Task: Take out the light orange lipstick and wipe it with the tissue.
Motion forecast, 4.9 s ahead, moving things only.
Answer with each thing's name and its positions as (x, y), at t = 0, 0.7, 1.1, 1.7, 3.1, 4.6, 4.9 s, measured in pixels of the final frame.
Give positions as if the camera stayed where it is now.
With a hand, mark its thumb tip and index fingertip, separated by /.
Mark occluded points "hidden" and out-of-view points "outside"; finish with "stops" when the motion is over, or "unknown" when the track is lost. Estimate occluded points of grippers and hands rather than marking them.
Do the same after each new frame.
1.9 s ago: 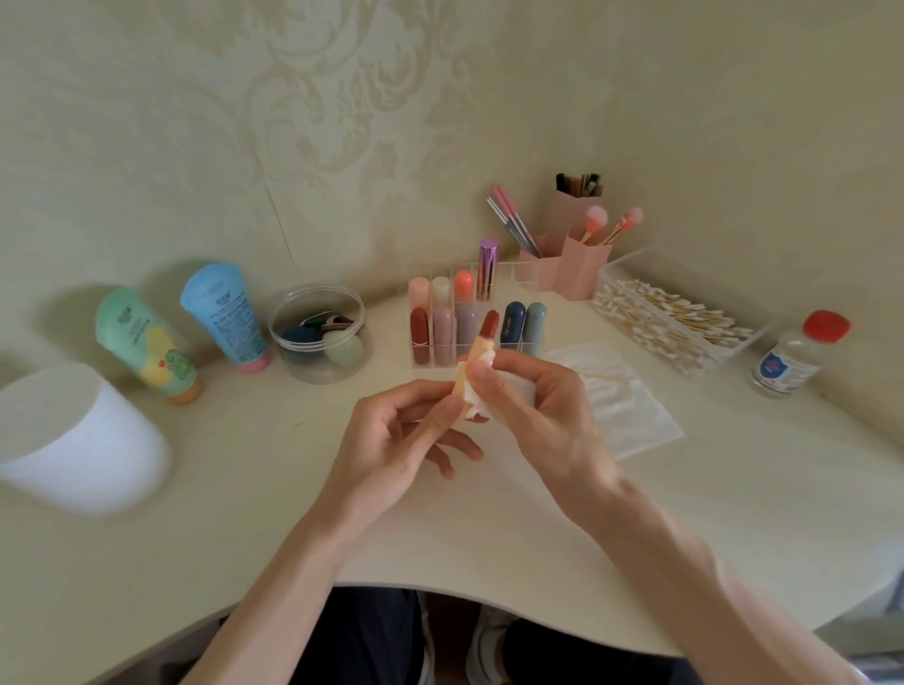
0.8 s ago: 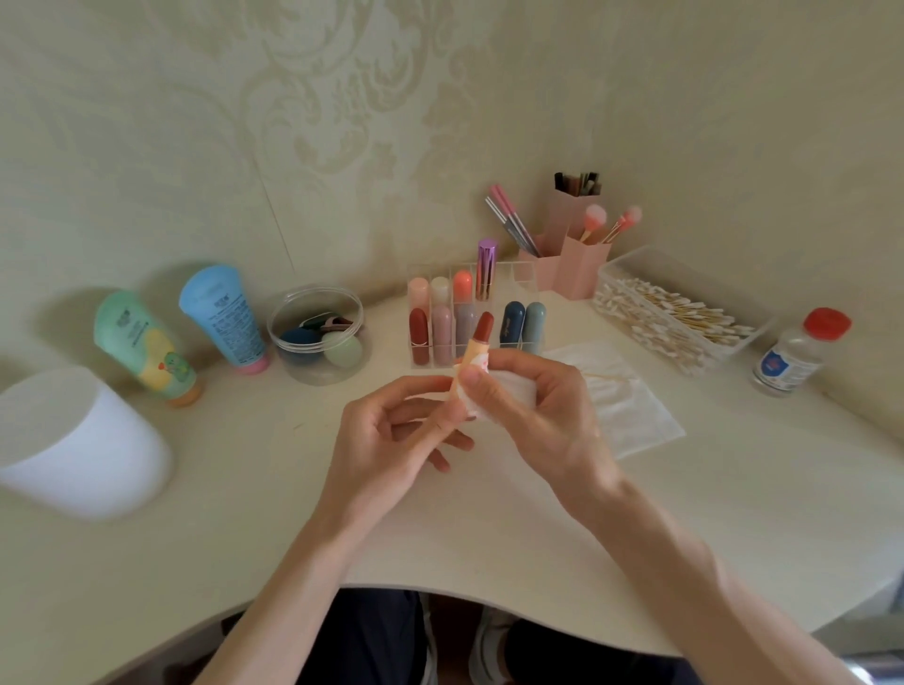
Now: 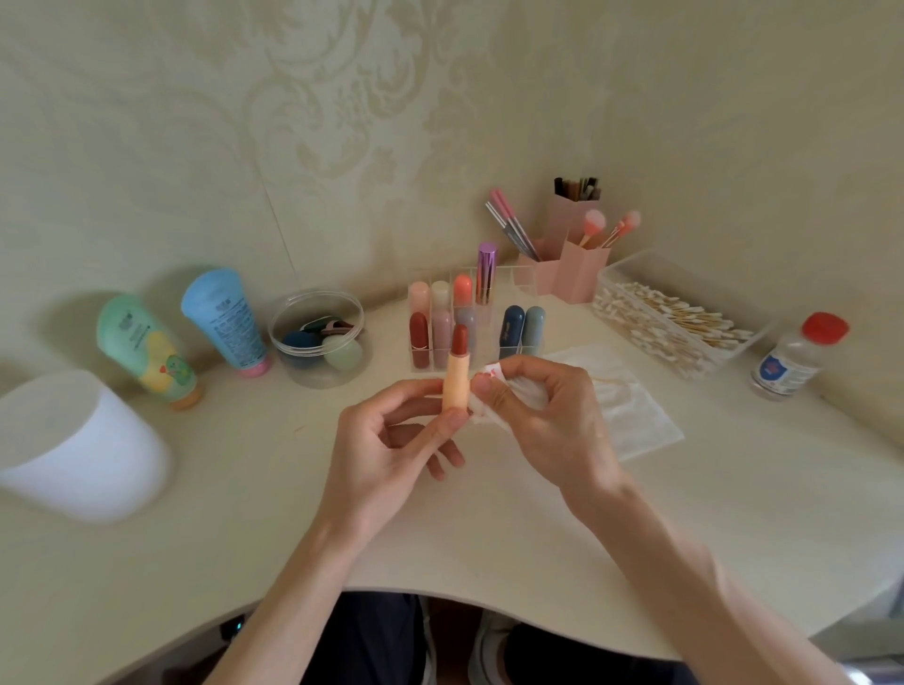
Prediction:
light orange lipstick: (458, 374) (477, 379) (478, 368) (478, 369) (467, 362) stops
light orange lipstick cap: hidden (354, 439) (354, 439) (354, 439) (391, 429) (382, 435) (390, 423)
crumpled white tissue: (504, 388) (537, 379) (535, 377) (533, 390) (484, 412) (450, 458) (447, 451)
left hand: (458, 414)/(454, 392) (479, 397)/(476, 390) (478, 388)/(470, 363) (483, 388)/(461, 344) (388, 446)/(392, 426) (384, 442)/(392, 422) (392, 436)/(394, 415)
right hand: (479, 376)/(477, 390) (526, 347)/(520, 353) (526, 344)/(517, 357) (529, 364)/(522, 381) (447, 416)/(465, 408) (416, 442)/(412, 424) (419, 430)/(412, 421)

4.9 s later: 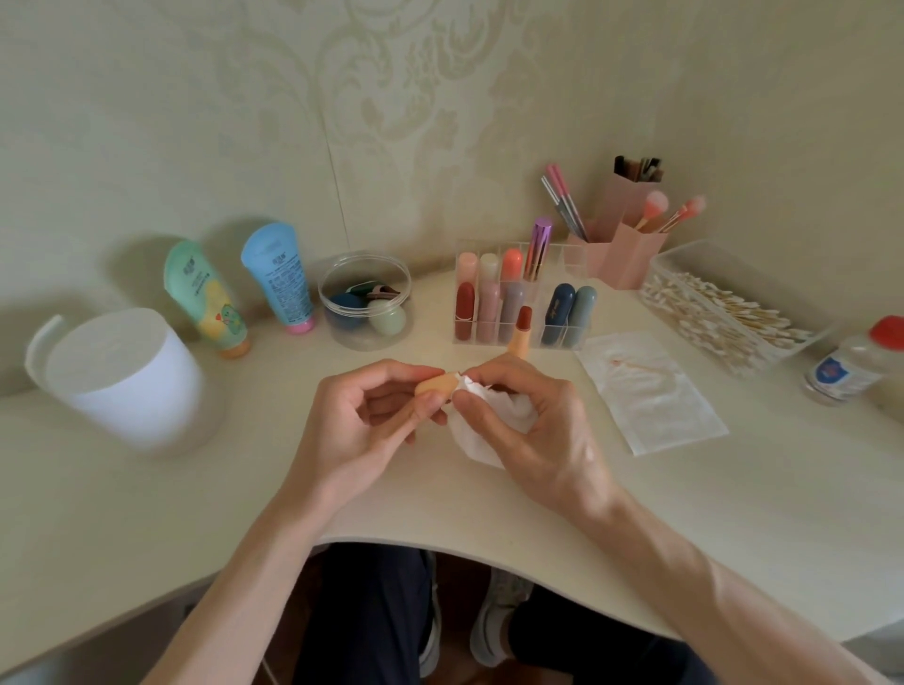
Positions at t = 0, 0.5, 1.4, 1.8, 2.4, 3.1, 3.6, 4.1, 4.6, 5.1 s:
light orange lipstick cap: (438, 387) (455, 376) (450, 374) (450, 374) (456, 374) (450, 373) (455, 375) (437, 362) (449, 371) (466, 395)
crumpled white tissue: (490, 421) (504, 405) (501, 407) (500, 407) (508, 405) (505, 405) (509, 404) (514, 405) (508, 408) (508, 445)
left hand: (438, 401)/(440, 381) (441, 365)/(459, 370) (446, 383)/(454, 379) (450, 380)/(454, 384) (447, 365)/(464, 368) (455, 379)/(462, 370) (446, 364)/(471, 378) (438, 375)/(440, 350) (447, 387)/(458, 351) (458, 399)/(468, 372)
right hand: (464, 397)/(457, 388) (479, 383)/(473, 378) (477, 385)/(469, 379) (476, 385)/(470, 379) (476, 387)/(473, 380) (480, 386)/(479, 372) (481, 386)/(479, 376) (501, 368)/(490, 371) (496, 372)/(480, 370) (482, 389)/(481, 398)

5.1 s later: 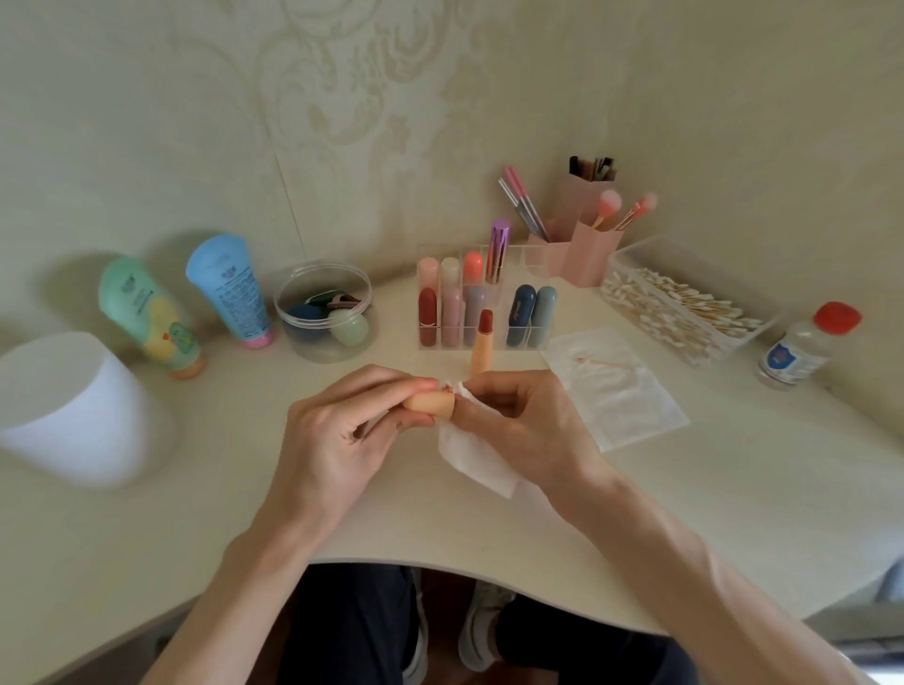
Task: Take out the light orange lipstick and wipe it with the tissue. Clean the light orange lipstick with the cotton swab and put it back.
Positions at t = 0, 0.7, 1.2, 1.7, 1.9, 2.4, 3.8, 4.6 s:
light orange lipstick: (482, 343) (482, 343) (482, 343) (482, 343) (493, 342) (504, 315) (473, 339) (470, 345)
light orange lipstick cap: (429, 404) (390, 375) (392, 367) (392, 367) (392, 367) (392, 367) (392, 367) hidden
crumpled white tissue: (476, 451) (475, 447) (457, 450) (488, 463) stops
cotton swab: (605, 362) (605, 362) (605, 362) (605, 362) (606, 363) (582, 313) (500, 363) (489, 365)
left hand: (422, 408)/(430, 380) (385, 381)/(409, 349) (383, 371)/(387, 334) (497, 372)/(471, 345) (501, 368)/(484, 360) (500, 358)/(508, 350) (471, 372)/(485, 343) (482, 387)/(469, 349)
right hand: (446, 396)/(446, 406) (446, 409)/(452, 405) (455, 428)/(463, 431) (616, 354)/(610, 344) (624, 355)/(619, 351) (590, 323)/(578, 316) (498, 365)/(487, 358) (492, 370)/(481, 361)

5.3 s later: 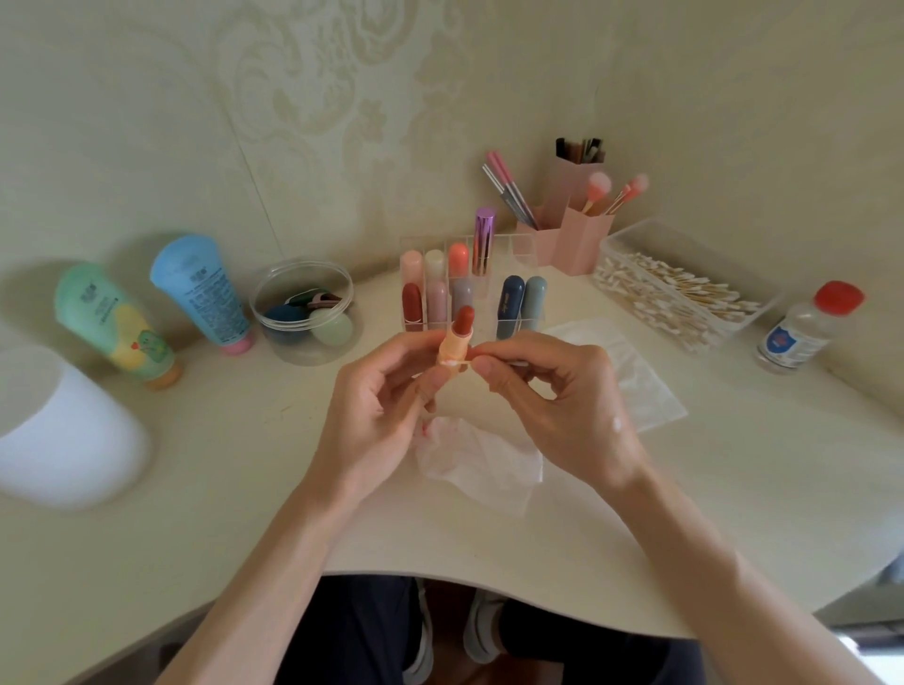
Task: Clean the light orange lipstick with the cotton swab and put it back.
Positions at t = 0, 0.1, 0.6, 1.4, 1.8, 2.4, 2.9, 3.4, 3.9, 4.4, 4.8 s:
light orange lipstick: (455, 343) (453, 343) (448, 340) (449, 343) (447, 349) (455, 339) (445, 338) (441, 342) (444, 336) (475, 342) (479, 332)
cotton swab: (479, 363) (477, 363) (476, 363) (477, 363) (472, 366) (479, 359) (475, 362) (473, 363) (512, 339) (560, 328) (564, 323)
left hand: (456, 373)/(458, 344) (466, 385)/(461, 346) (457, 382)/(449, 343) (451, 380)/(445, 349) (458, 382)/(459, 349) (462, 382)/(457, 342) (449, 377)/(446, 341) (454, 380)/(453, 348) (454, 374)/(455, 346) (489, 367)/(477, 349) (495, 359)/(472, 336)
right hand: (484, 366)/(470, 353) (480, 368)/(467, 357) (483, 366)/(469, 356) (483, 365)/(469, 358) (477, 368)/(466, 362) (485, 364)/(472, 356) (481, 368)/(469, 363) (480, 367)/(468, 364) (510, 341)/(502, 341) (558, 322)/(548, 325) (559, 320)/(549, 323)

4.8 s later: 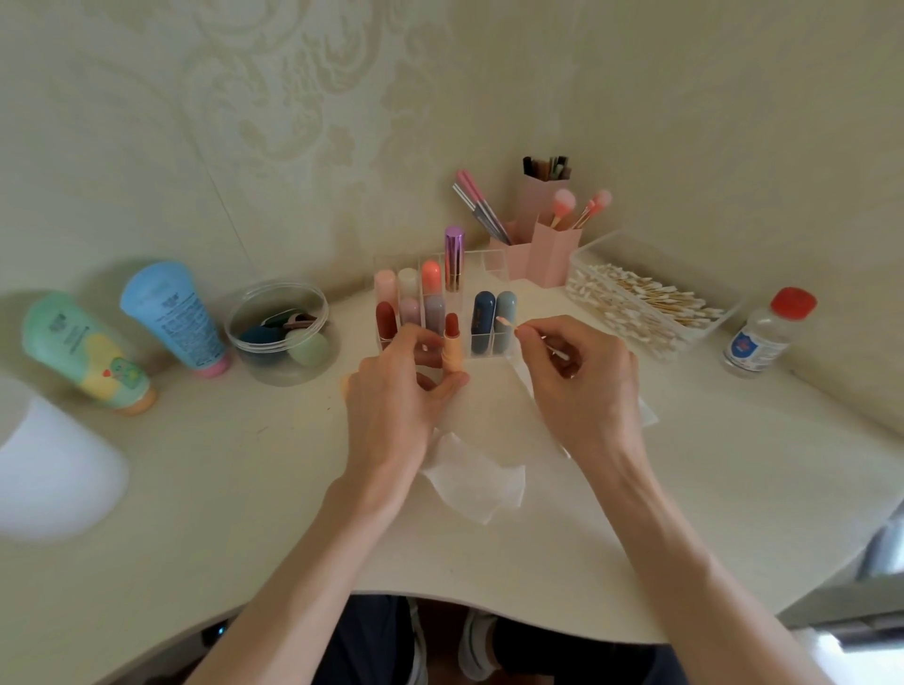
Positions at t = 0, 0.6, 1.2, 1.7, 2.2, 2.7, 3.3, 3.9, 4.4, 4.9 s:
cotton swab: (533, 336) (533, 333) (531, 336) (500, 355) (496, 352) (497, 352) (497, 353) (502, 354) stops
left hand: (469, 373)/(445, 351) (462, 365)/(448, 354) (465, 371)/(446, 352) (467, 360)/(451, 357) (462, 355)/(451, 358) (463, 362)/(450, 357) (463, 362)/(451, 358) (463, 362)/(450, 359) (459, 370)/(451, 357) (460, 370)/(447, 353)
right hand: (528, 333)/(518, 337) (528, 331)/(519, 334) (524, 335)/(517, 339) (488, 354)/(482, 356) (489, 352)/(483, 350) (491, 351)/(484, 350) (490, 351)/(484, 351) (493, 349)/(486, 351) stops

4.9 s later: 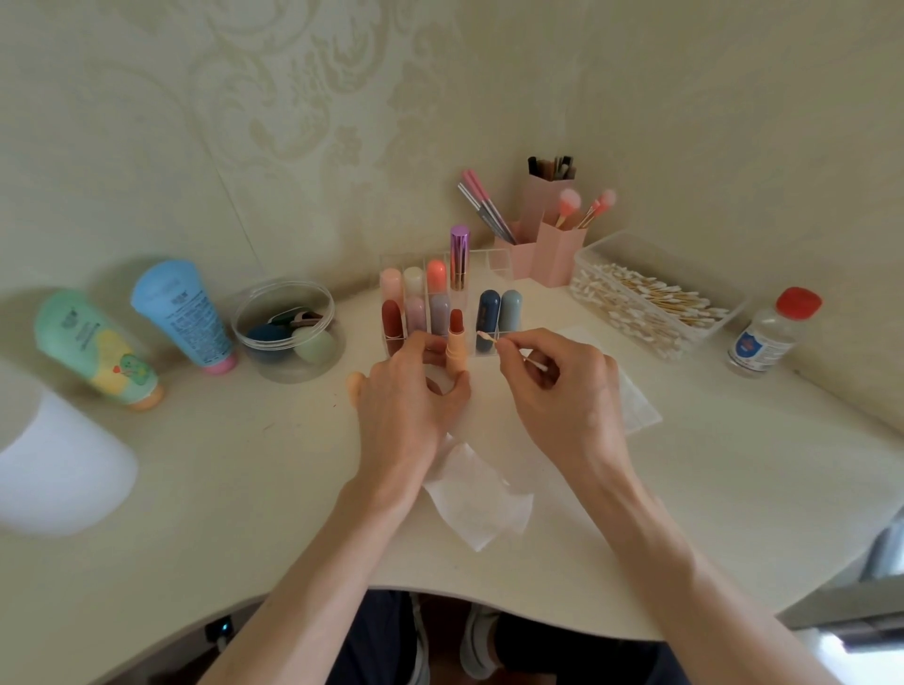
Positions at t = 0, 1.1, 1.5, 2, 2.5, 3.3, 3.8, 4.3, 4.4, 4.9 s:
light orange lipstick cap: (355, 387) (353, 380) (352, 377) (387, 397) (379, 397) (376, 396) (379, 397) (393, 391) (397, 387) (417, 361)
cotton swab: (511, 349) (509, 378) (462, 391) (444, 390) (435, 406) (433, 400) (440, 397) (538, 364) (576, 357) (579, 359)
left hand: (465, 368)/(452, 351) (383, 364)/(386, 349) (374, 385)/(363, 369) (395, 407)/(390, 384) (388, 404)/(383, 381) (386, 406)/(381, 381) (388, 407)/(382, 381) (402, 400)/(394, 383) (410, 407)/(396, 384) (425, 369)/(434, 359)
right hand: (505, 348)/(497, 352) (491, 373)/(487, 387) (467, 395)/(449, 389) (448, 391)/(441, 390) (437, 401)/(431, 403) (437, 399)/(430, 400) (443, 395)/(435, 399) (533, 368)/(523, 364) (575, 364)/(570, 356) (568, 354)/(576, 346)

